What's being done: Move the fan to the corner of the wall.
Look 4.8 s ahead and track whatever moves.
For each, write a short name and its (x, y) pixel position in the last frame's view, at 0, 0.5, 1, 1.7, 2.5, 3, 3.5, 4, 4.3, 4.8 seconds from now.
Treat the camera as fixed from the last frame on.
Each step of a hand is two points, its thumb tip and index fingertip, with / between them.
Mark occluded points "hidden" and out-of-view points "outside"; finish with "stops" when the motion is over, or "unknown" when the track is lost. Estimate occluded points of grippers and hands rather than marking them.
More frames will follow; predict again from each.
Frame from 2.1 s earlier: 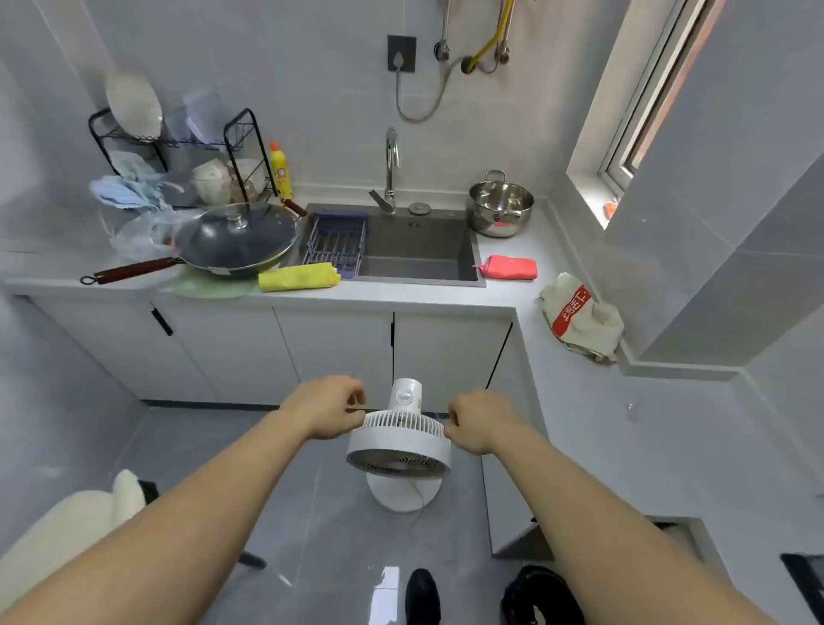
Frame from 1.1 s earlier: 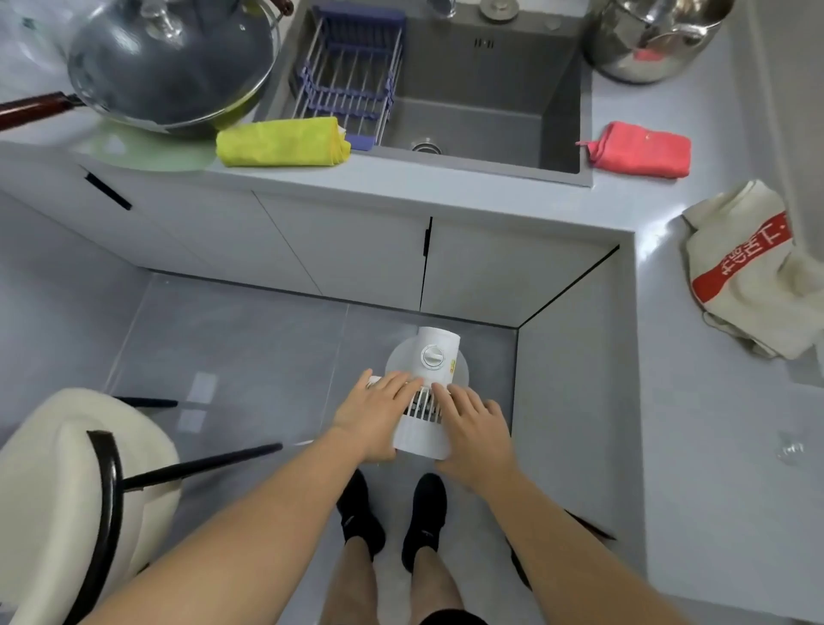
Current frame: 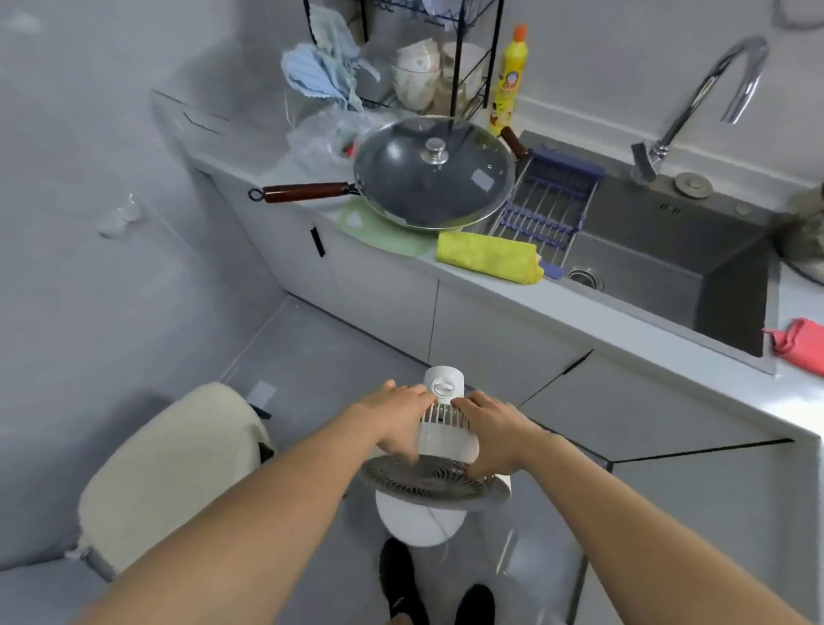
white pedestal fan: (442, 448) (365, 374) (322, 320) (227, 274) (194, 230) (204, 208) (198, 202) (207, 222) (196, 226) (197, 211)
white fan power cord: (442, 533) (383, 461) (389, 383) hidden hidden hidden hidden hidden hidden hidden
left hand: (414, 463)/(426, 409) (339, 385)/(357, 325) (296, 328)/(302, 286) (194, 276)/(205, 251) (167, 229)/(161, 211) (178, 206)/(171, 178) (173, 199)/(182, 165) (188, 228)/(184, 199) (171, 232)/(177, 199) (172, 208)/(176, 194)
right hand: (464, 471)/(456, 406) (395, 387)/(375, 322) (347, 315)/(311, 275) (245, 262)/(219, 235) (207, 209)/(167, 195) (220, 191)/(188, 177) (213, 193)/(199, 173) (221, 215)/(203, 196) (207, 220)/(195, 199) (216, 200)/(193, 177)

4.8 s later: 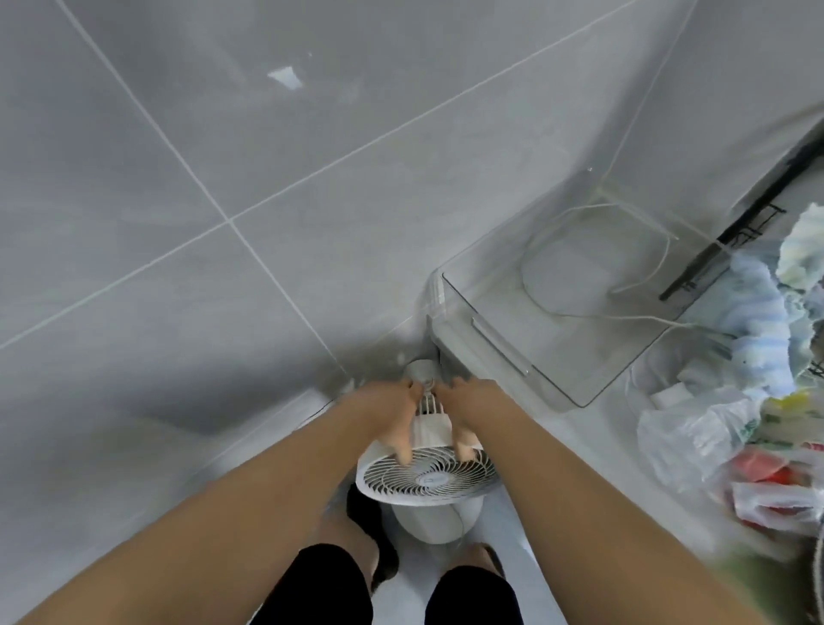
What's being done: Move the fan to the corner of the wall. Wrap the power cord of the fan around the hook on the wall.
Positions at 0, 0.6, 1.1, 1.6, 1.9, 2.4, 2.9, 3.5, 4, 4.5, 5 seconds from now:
white pedestal fan: (430, 451) (420, 472) (383, 566) outside outside outside outside outside outside outside outside
white fan power cord: hidden (445, 538) (384, 616) outside outside outside (392, 533) (446, 516) (431, 510) (419, 528) (410, 532)
left hand: (405, 464)/(407, 408) (400, 480)/(411, 414) (392, 560)/(412, 479) outside/(391, 543) outside/(399, 561) outside/(402, 593) (354, 545)/(367, 514) (430, 508)/(458, 479) (424, 508)/(416, 497) (418, 505)/(401, 514) (409, 506)/(395, 504)
right hand: (469, 456)/(435, 378) (454, 474)/(442, 418) (417, 546)/(419, 491) outside/(435, 539) outside/(467, 545) (395, 573)/(448, 508) (455, 616)/(468, 527) (474, 617)/(485, 556) (481, 613)/(491, 554) (469, 622)/(479, 562) outside/(489, 579)

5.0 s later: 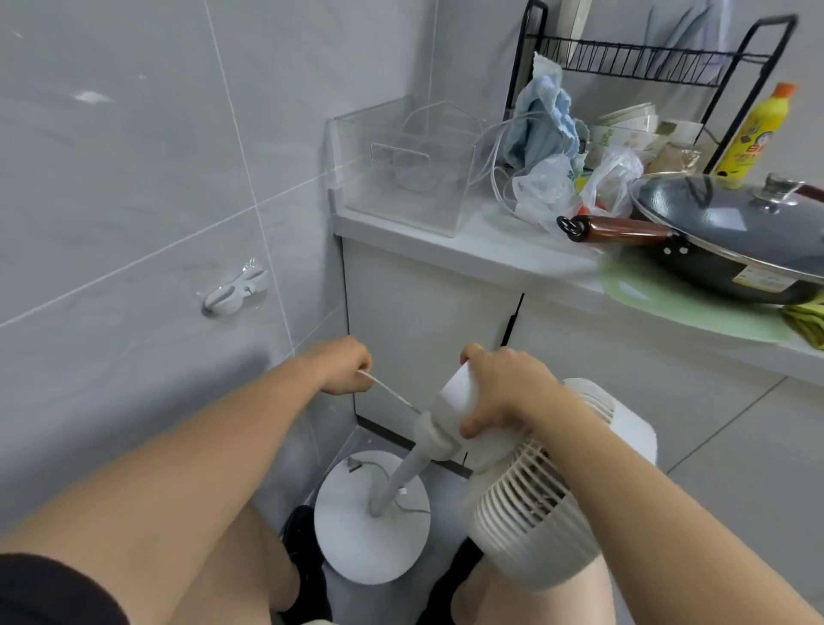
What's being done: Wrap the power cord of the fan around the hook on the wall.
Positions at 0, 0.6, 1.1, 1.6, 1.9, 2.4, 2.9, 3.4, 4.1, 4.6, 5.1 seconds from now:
white pedestal fan: (530, 483) (550, 475) (477, 470) (421, 439) (397, 422) (393, 396) (407, 368) (378, 376) stops
white fan power cord: (375, 380) (349, 365) (340, 333) (301, 347) (286, 338) (313, 329) (329, 292) (284, 310) (252, 297) (248, 252) (223, 270)
left hand: (363, 379)/(348, 381) (330, 364)/(304, 359) (315, 313)/(307, 309) (286, 334)/(271, 344) (267, 325)/(258, 340) (303, 323)/(277, 334) (321, 283)/(307, 306) (276, 314)/(265, 337) (228, 314)/(223, 338) (223, 258)/(230, 245) (194, 277)/(200, 269)
right hand: (461, 429)/(467, 363) (483, 417)/(487, 352) (427, 417)/(441, 362) (380, 394)/(390, 343) (361, 382)/(362, 338) (345, 368)/(359, 333) (353, 351)/(369, 327) (304, 329)/(315, 327) (283, 297)/(294, 305) (270, 265)/(275, 268) (284, 265)/(267, 270)

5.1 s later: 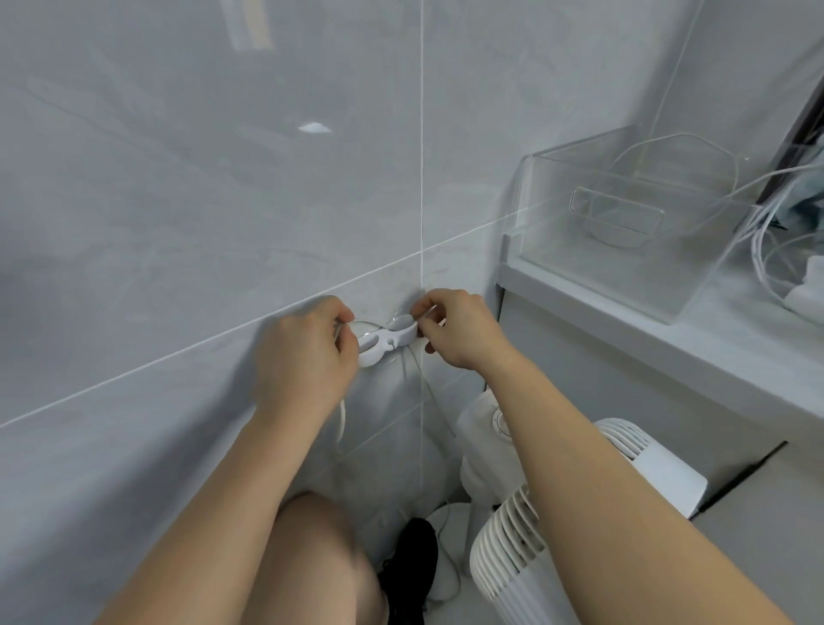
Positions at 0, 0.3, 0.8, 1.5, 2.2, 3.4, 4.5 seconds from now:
white pedestal fan: (519, 531) (519, 531) (519, 531) (544, 546) (503, 525) (486, 530) (486, 530)
white fan power cord: (369, 323) (362, 335) (371, 376) (370, 456) (363, 490) (355, 371) (359, 438)
left hand: (340, 325)/(348, 316) (335, 354)/(338, 352) (364, 382)/(363, 385) (368, 384)/(373, 387) (359, 391)/(369, 389) (325, 316)/(337, 333) (337, 398)/(359, 425)
right hand: (435, 319)/(416, 322) (432, 324)/(416, 325) (427, 345)/(426, 356) (473, 482)/(488, 413) (439, 474)/(454, 413) (416, 371)/(415, 379) (362, 382)/(373, 409)

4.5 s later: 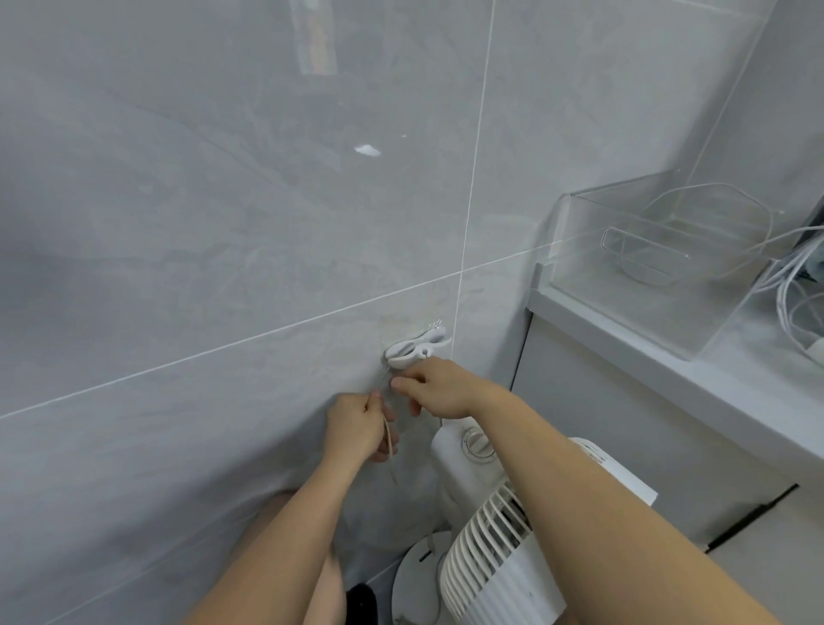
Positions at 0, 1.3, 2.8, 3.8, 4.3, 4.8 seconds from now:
white fan power cord: (389, 432) (444, 394) (456, 389) (432, 359) (407, 339) (410, 345)
left hand: (372, 394)/(389, 421) (430, 398)/(422, 344) (416, 404)/(418, 361) (431, 391)/(430, 353) (382, 346)/(382, 371) (389, 358)/(387, 368)
right hand: (396, 381)/(405, 407) (427, 369)/(445, 392) (444, 334)/(467, 343) (435, 323)/(420, 317) (449, 330)/(427, 332) (448, 343)/(430, 340)

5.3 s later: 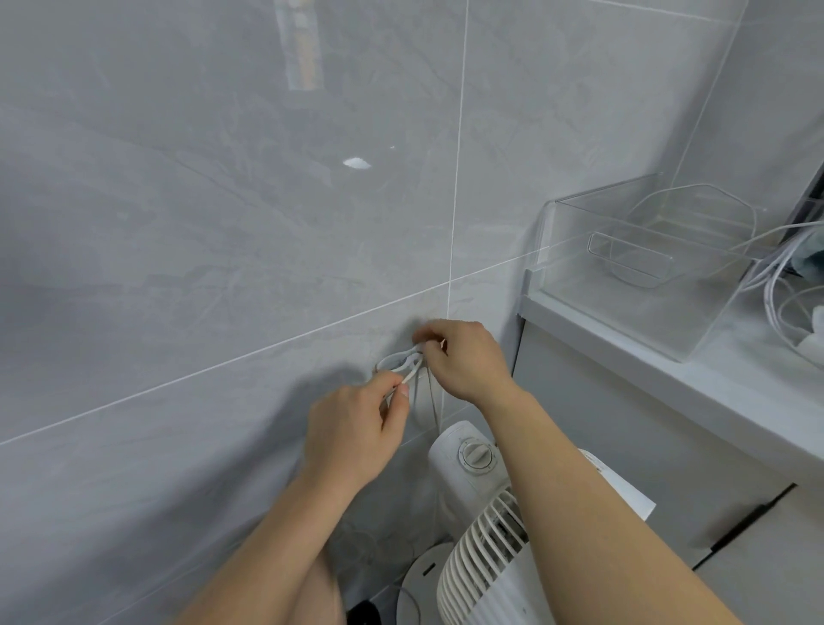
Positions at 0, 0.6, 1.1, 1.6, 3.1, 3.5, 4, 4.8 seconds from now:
white fan power cord: (409, 372) (405, 369) (396, 368) (388, 358) (427, 427) (438, 387) (460, 407) (430, 375)
left hand: (400, 385)/(397, 392) (387, 391)/(381, 395) (377, 378)/(374, 378) (357, 371)/(342, 393) (419, 393)/(430, 426) (425, 386)/(422, 400) (426, 422)/(419, 403) (419, 414)/(410, 425)
right hand: (433, 343)/(417, 344) (419, 341)/(425, 347) (423, 336)/(424, 341) (423, 333)/(433, 334) (432, 416)/(430, 420) (444, 384)/(450, 401) (450, 350)/(454, 376) (437, 341)/(450, 358)

